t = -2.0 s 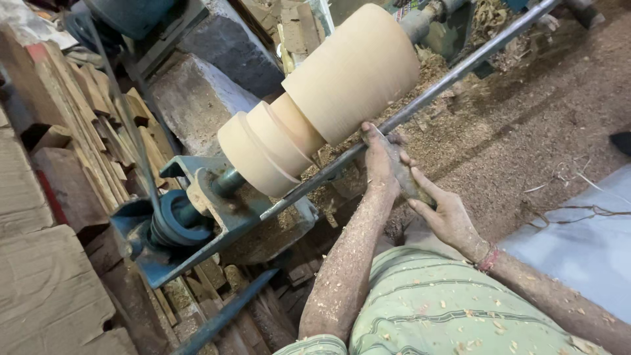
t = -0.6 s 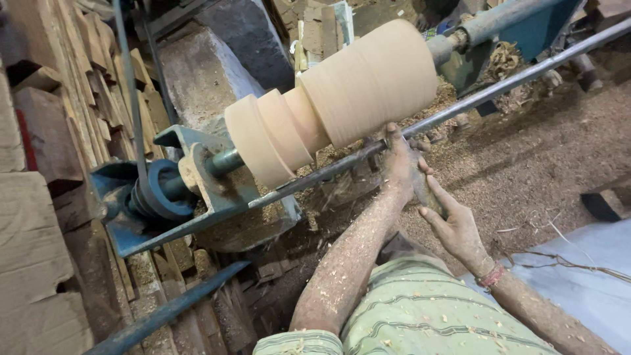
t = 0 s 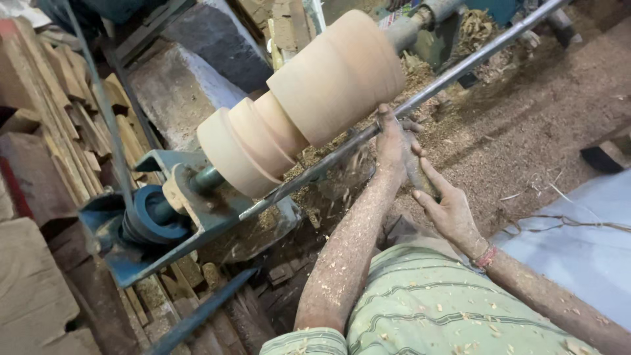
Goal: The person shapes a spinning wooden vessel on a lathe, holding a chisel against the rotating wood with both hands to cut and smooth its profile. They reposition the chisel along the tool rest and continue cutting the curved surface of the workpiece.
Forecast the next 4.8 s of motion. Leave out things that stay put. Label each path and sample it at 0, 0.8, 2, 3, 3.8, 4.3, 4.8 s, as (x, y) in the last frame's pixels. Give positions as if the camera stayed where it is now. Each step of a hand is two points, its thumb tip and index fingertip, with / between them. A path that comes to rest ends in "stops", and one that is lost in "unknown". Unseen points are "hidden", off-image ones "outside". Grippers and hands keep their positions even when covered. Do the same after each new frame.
wood-handled turning chisel: (412, 163) (407, 160) (373, 178) (398, 169) (410, 160) stops
left hand: (381, 109)/(417, 131) (383, 101)/(413, 119) (340, 131)/(372, 140) (355, 124)/(391, 131) (375, 108)/(411, 126) (380, 107)/(405, 113) (387, 105)/(418, 125)
right hand: (417, 196)/(426, 161) (408, 194)/(421, 160) (384, 214)/(389, 178) (410, 199)/(413, 163) (417, 195)/(424, 157) stops

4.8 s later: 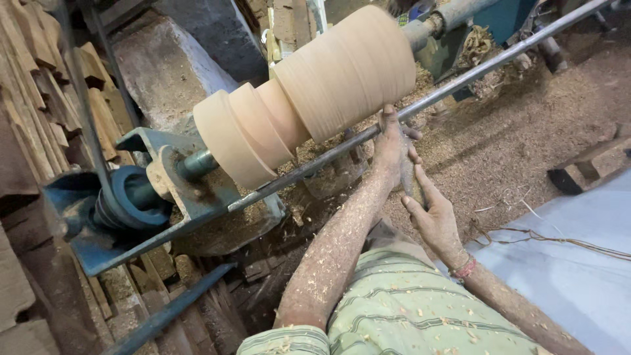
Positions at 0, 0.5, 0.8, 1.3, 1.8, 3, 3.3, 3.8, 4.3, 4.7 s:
wood-handled turning chisel: (405, 163) (406, 163) (405, 163) (404, 164) (402, 163) (376, 171) (372, 172) (366, 175) (362, 176) (377, 176)
left hand: (389, 107)/(414, 130) (389, 109)/(408, 123) (389, 108)/(414, 130) (388, 107)/(416, 141) (389, 105)/(414, 139) (350, 119)/(381, 140) (345, 123)/(372, 138) (337, 128)/(369, 146) (321, 139)/(356, 142) (342, 131)/(377, 144)
right hand: (404, 200)/(420, 164) (401, 202)/(418, 165) (400, 201)/(417, 166) (399, 201)/(417, 165) (398, 199)/(416, 165) (380, 206)/(390, 171) (377, 207)/(386, 173) (373, 209)/(380, 175) (379, 208)/(379, 171) (388, 209)/(392, 175)

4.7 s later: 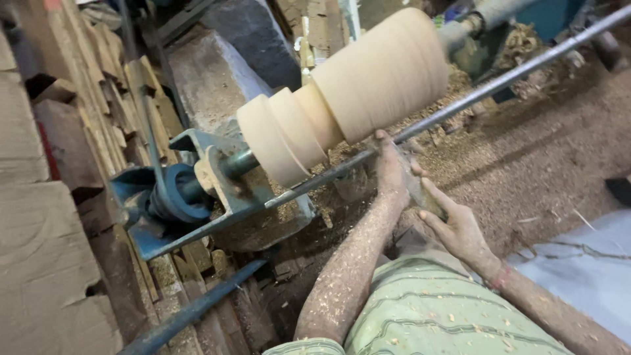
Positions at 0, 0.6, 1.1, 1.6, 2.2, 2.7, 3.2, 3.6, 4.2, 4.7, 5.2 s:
wood-handled turning chisel: (411, 181) (421, 175) (426, 175) (427, 173) (431, 176) (438, 173) (430, 170) (426, 173) (426, 176) (432, 175) (433, 176)
left hand: (376, 135)/(411, 148) (389, 128)/(427, 146) (396, 124)/(431, 146) (404, 121)/(437, 145) (411, 124)/(437, 140) (422, 116)/(446, 133) (408, 119)/(432, 127) (395, 123)/(429, 138) (391, 129)/(420, 138) (410, 124)/(438, 137) (415, 123)/(446, 144)
right hand: (422, 215)/(427, 180) (434, 213)/(439, 177) (434, 211)/(442, 176) (432, 212)/(444, 176) (430, 215)/(446, 181) (434, 212)/(454, 177) (432, 211)/(449, 175) (433, 214)/(443, 176) (434, 211)/(442, 174) (432, 214)/(448, 178) (428, 214)/(446, 181)

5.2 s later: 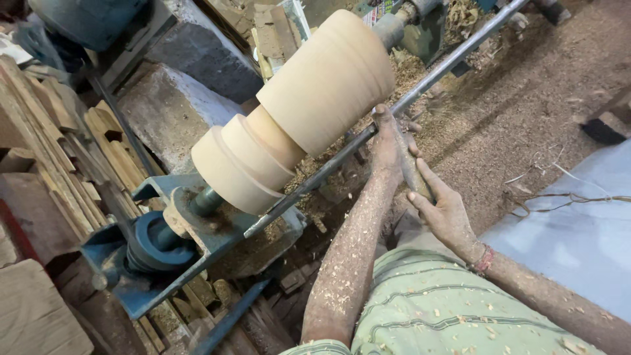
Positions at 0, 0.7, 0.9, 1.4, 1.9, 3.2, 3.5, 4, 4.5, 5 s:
wood-handled turning chisel: (406, 158) (406, 152) (406, 149) (405, 145) (407, 150) (379, 168) (375, 171) (409, 154) stops
left hand: (376, 111)/(412, 124) (381, 99)/(409, 112) (382, 100)/(406, 107) (379, 102)/(412, 118) (384, 103)/(414, 118) (337, 126)/(373, 133) (329, 136)/(361, 134) (370, 107)/(401, 114) (379, 107)/(409, 112) (385, 101)/(418, 119)
right hand: (410, 196)/(420, 160) (407, 191)/(420, 155) (406, 189)/(419, 152) (407, 183)/(420, 145) (407, 189)/(421, 152) (393, 202)/(392, 164) (395, 204)/(391, 166) (419, 192)/(424, 154) (421, 192)/(429, 152) (415, 195)/(429, 154)

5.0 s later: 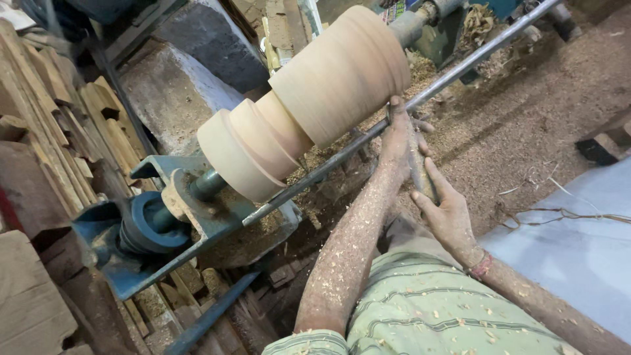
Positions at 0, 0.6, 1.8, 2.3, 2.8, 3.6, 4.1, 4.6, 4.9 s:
wood-handled turning chisel: (415, 155) (413, 149) (414, 148) (402, 157) (384, 170) (415, 155) (413, 155) (416, 150) (419, 156)
left hand: (392, 102)/(422, 123) (390, 105)/(423, 121) (389, 96)/(423, 116) (369, 112)/(398, 119) (341, 133)/(379, 135) (377, 112)/(394, 111) (380, 105)/(420, 122) (386, 94)/(429, 123) (393, 105)/(431, 125)
right hand: (414, 197)/(431, 159) (412, 189)/(426, 150) (412, 189)/(429, 153) (409, 196)/(418, 158) (402, 204)/(402, 166) (430, 193)/(434, 156) (423, 193)/(430, 154) (419, 192)/(432, 151) (420, 198)/(433, 158)

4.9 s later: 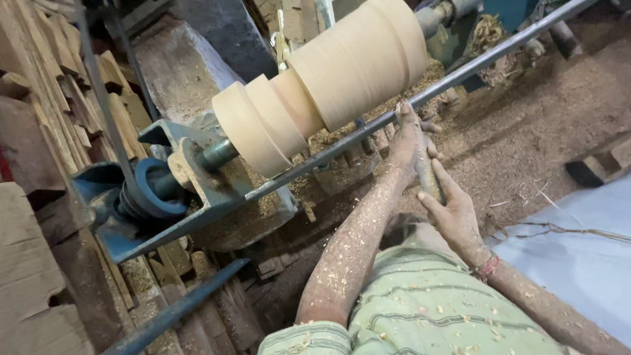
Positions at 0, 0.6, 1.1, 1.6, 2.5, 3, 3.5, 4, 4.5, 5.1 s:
wood-handled turning chisel: (421, 157) (414, 160) (412, 156) (409, 157) (377, 171) (427, 151) (423, 151) (417, 153) (408, 158) (393, 163)
left hand: (401, 105)/(435, 129) (394, 106)/(418, 119) (389, 104)/(412, 113) (378, 109)/(413, 130) (332, 135)/(372, 137) (387, 105)/(405, 107) (392, 100)/(412, 106) (393, 99)/(422, 117) (377, 105)/(402, 117) (356, 117)/(395, 130)
right hand: (419, 197)/(434, 160) (412, 201)/(428, 165) (415, 195)/(430, 158) (416, 196)/(425, 159) (398, 202)/(394, 165) (440, 184)/(443, 146) (431, 188)/(438, 148) (418, 192)/(431, 153) (415, 193)/(423, 155) (406, 199)/(410, 163)

